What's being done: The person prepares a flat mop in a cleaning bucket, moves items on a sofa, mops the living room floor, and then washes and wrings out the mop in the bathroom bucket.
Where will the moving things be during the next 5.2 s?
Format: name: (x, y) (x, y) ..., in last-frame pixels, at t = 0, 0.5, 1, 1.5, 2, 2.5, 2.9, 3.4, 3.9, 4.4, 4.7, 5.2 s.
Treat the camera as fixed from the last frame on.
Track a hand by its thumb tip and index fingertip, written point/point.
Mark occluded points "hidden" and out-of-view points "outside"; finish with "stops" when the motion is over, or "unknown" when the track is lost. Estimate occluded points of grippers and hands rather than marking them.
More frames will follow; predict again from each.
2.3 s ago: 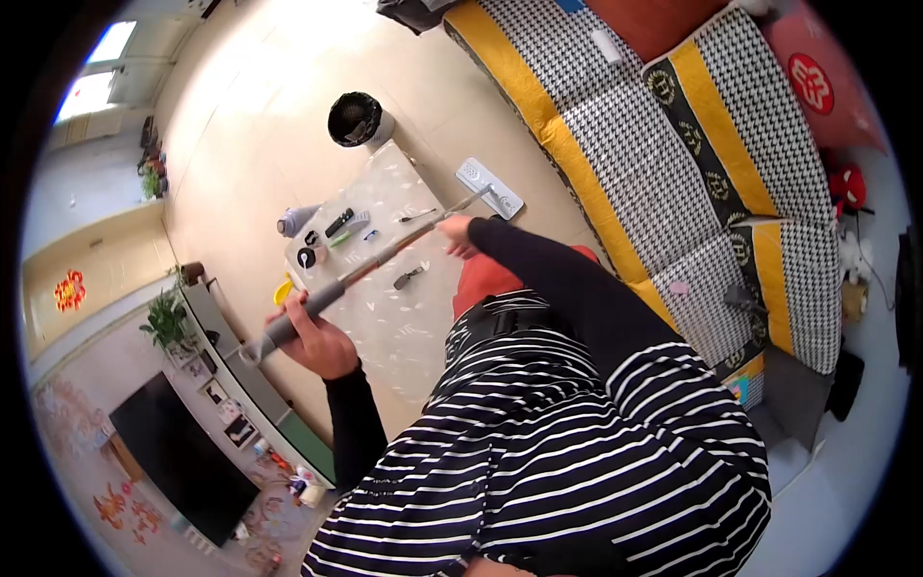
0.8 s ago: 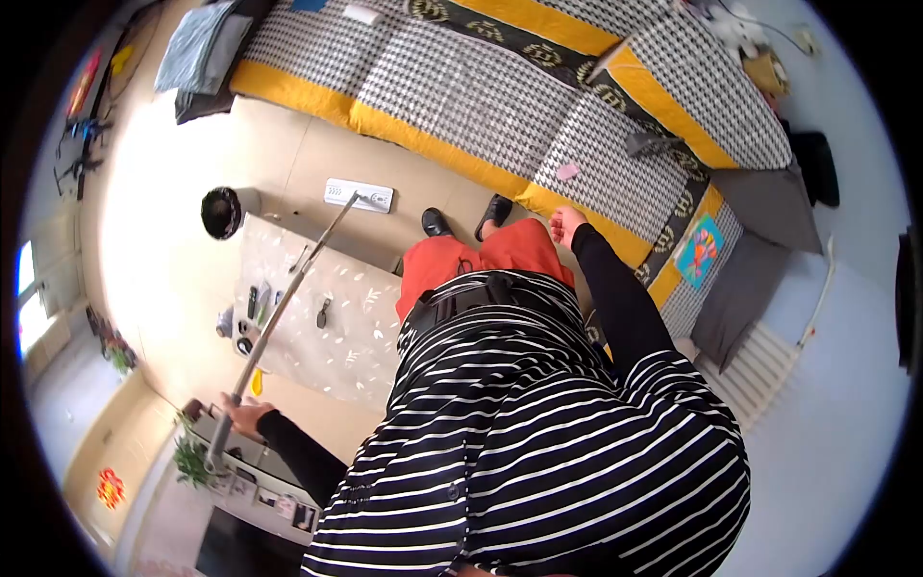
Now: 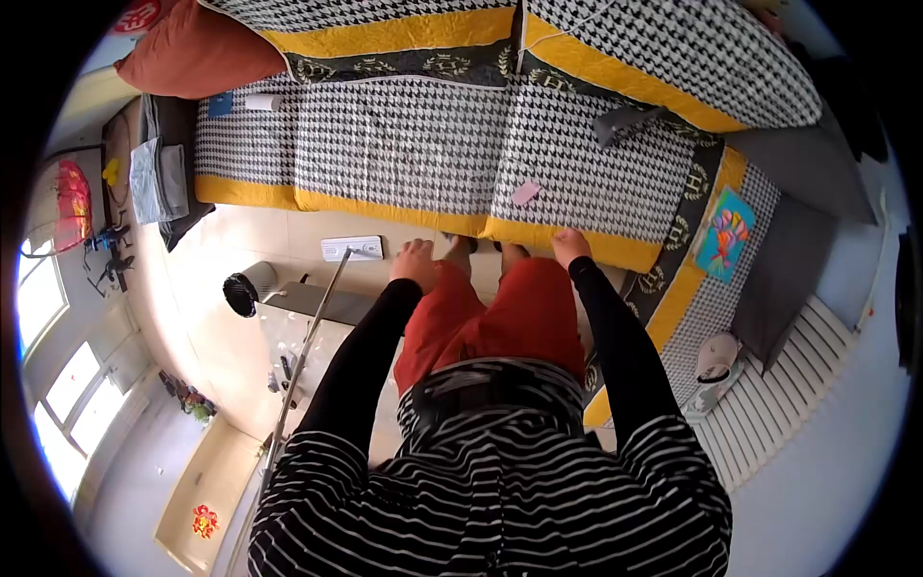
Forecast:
white charging cable: (555, 36) (555, 36) (555, 36) (502, 104) (576, 93) (642, 125) (687, 76) outside outside outside hidden hidden
left hand: (435, 265)/(428, 243) (484, 187)/(490, 169) (470, 186)/(480, 180) (441, 87)/(446, 86) (583, 144)/(572, 127) (757, 219)/(741, 188) (806, 151)/(792, 145) unknown
right hand: (552, 238)/(559, 236) (528, 206)/(537, 201) (519, 189)/(526, 161) (531, 127)/(499, 120) (660, 98)/(618, 86) (770, 146)/(748, 137) (820, 119)/(803, 106) unknown

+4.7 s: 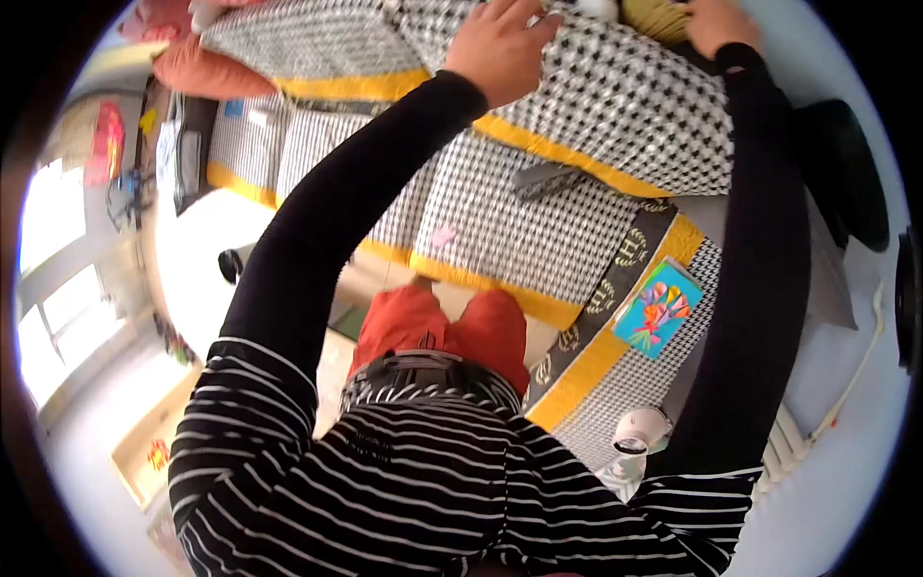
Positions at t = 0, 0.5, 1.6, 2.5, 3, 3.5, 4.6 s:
small pink paper: (444, 234) (444, 234) (406, 244) (271, 306) (215, 336) (186, 313) (187, 293)
left hand: (536, 46)/(555, 22) (390, 239)/(388, 222) (391, 242)/(393, 242) (240, 320)/(246, 315) (209, 337)/(217, 332) (174, 323)/(186, 313) (192, 329)/(199, 330)
right hand: (697, 13)/(706, 13) (519, 152)/(518, 149) (400, 244)/(408, 243) (244, 339)/(243, 336) (208, 348)/(208, 342) (186, 320)/(186, 315) (184, 295)/(185, 291)

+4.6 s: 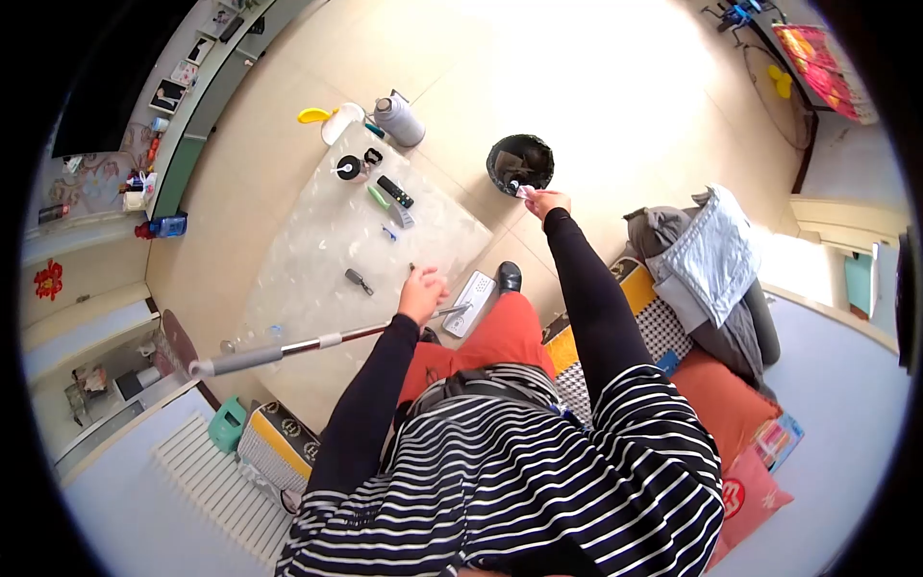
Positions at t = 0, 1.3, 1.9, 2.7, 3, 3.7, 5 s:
short dark cable: (412, 267) (412, 267) (412, 267) (424, 299) (443, 381) (455, 535) outside
left hand: (443, 282)/(435, 271) (404, 368)/(404, 360) (403, 405)/(404, 401) (407, 412)/(407, 406) (422, 410)/(427, 395) (441, 540)/(447, 536) (436, 568)/(437, 564)
right hand: (527, 189)/(532, 192) (466, 305)/(469, 303) (428, 307)/(434, 307) (431, 317)/(436, 316) (444, 405)/(449, 402) (436, 548)/(437, 546) outside

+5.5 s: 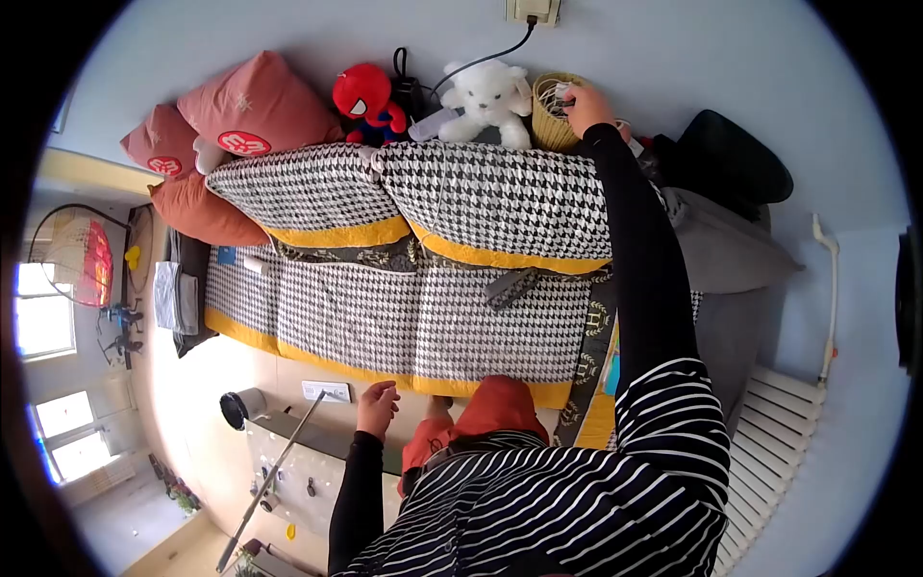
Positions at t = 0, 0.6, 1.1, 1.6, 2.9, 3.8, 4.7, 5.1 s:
blue card with paper flower bouquet: (613, 375) (613, 375) (613, 375) (613, 375) (613, 375) (638, 359) (648, 353) (666, 328)
left hand: (393, 389)/(396, 384) (401, 397)/(402, 391) (397, 415)/(399, 407) (397, 408)/(400, 401) (506, 423)/(502, 416) (639, 325)/(637, 301) (655, 323)/(648, 318) (677, 298)/(669, 292)
right hand: (567, 107)/(567, 98) (570, 118)/(570, 102) (564, 121)/(573, 99) (625, 285)/(642, 269) (595, 460)/(596, 461) (635, 392)/(630, 389) (649, 380)/(647, 379) (673, 354)/(665, 352)

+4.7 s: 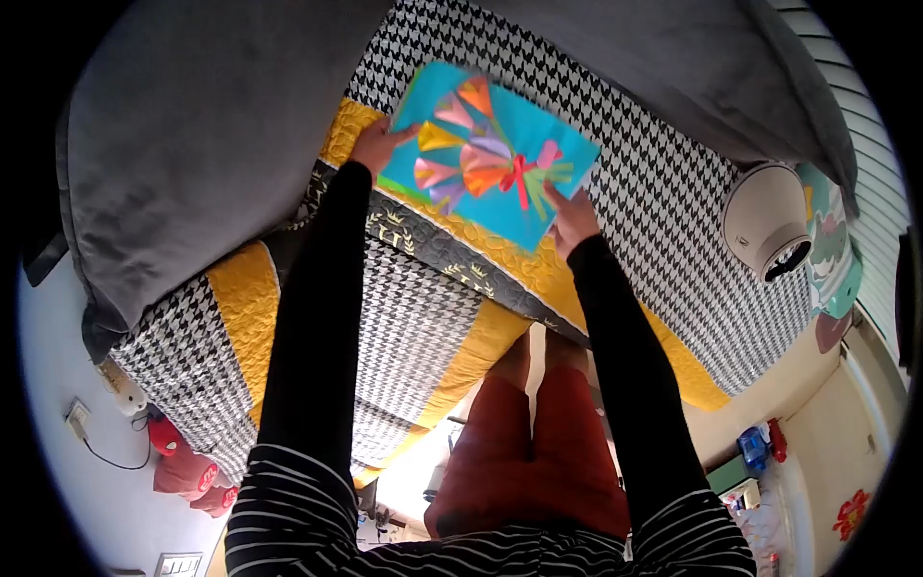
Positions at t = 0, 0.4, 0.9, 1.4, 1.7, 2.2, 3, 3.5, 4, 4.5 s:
blue card with paper flower bouquet: (487, 154) (461, 82) (468, 75) (455, 67) stops
white sun visor hat: (767, 221) (767, 221) (767, 221) (767, 221) (769, 217) (650, 260) (431, 84) (411, 108) stops
left hand: (418, 126)/(416, 128) (391, 51)/(391, 59) (398, 40)/(381, 45) (409, 180)/(383, 159) (445, 287)/(428, 265) (521, 314)/(507, 279) (501, 185)/(504, 167) (406, 351)/(405, 351) (353, 350)/(340, 351) (325, 370)/(317, 364)
right hand: (548, 181)/(552, 174) (526, 89)/(523, 97) (524, 86)/(532, 89) (670, 245)/(673, 249) (757, 240)/(777, 251) (692, 341)/(694, 324) (489, 36)/(436, 14) (573, 233)/(561, 194) (332, 316)/(313, 291) (330, 333)/(320, 300)

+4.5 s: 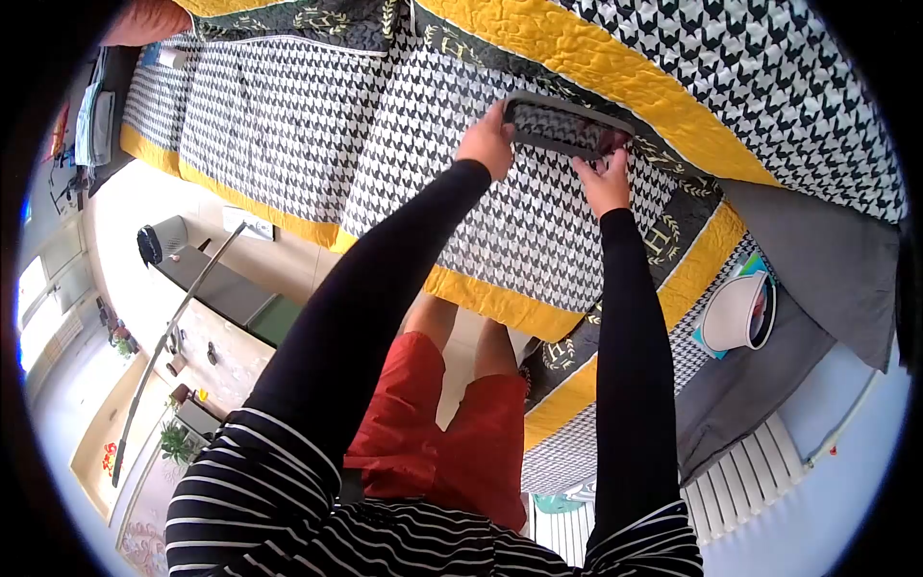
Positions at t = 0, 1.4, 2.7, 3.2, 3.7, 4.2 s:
flat mop with metal pole and grey grip: (173, 322) (173, 322) (173, 322) (164, 333) (172, 328) (133, 317)
left hand: (507, 128)/(503, 106) (440, 220)/(426, 181) (134, 457)/(144, 464) (109, 441)/(119, 447) (105, 430)/(108, 426) unknown
right hand: (575, 156)/(610, 143) (573, 271)/(598, 258) (419, 386)/(427, 404) (263, 318)/(281, 326) (266, 312)/(285, 327) (144, 360)/(156, 356)

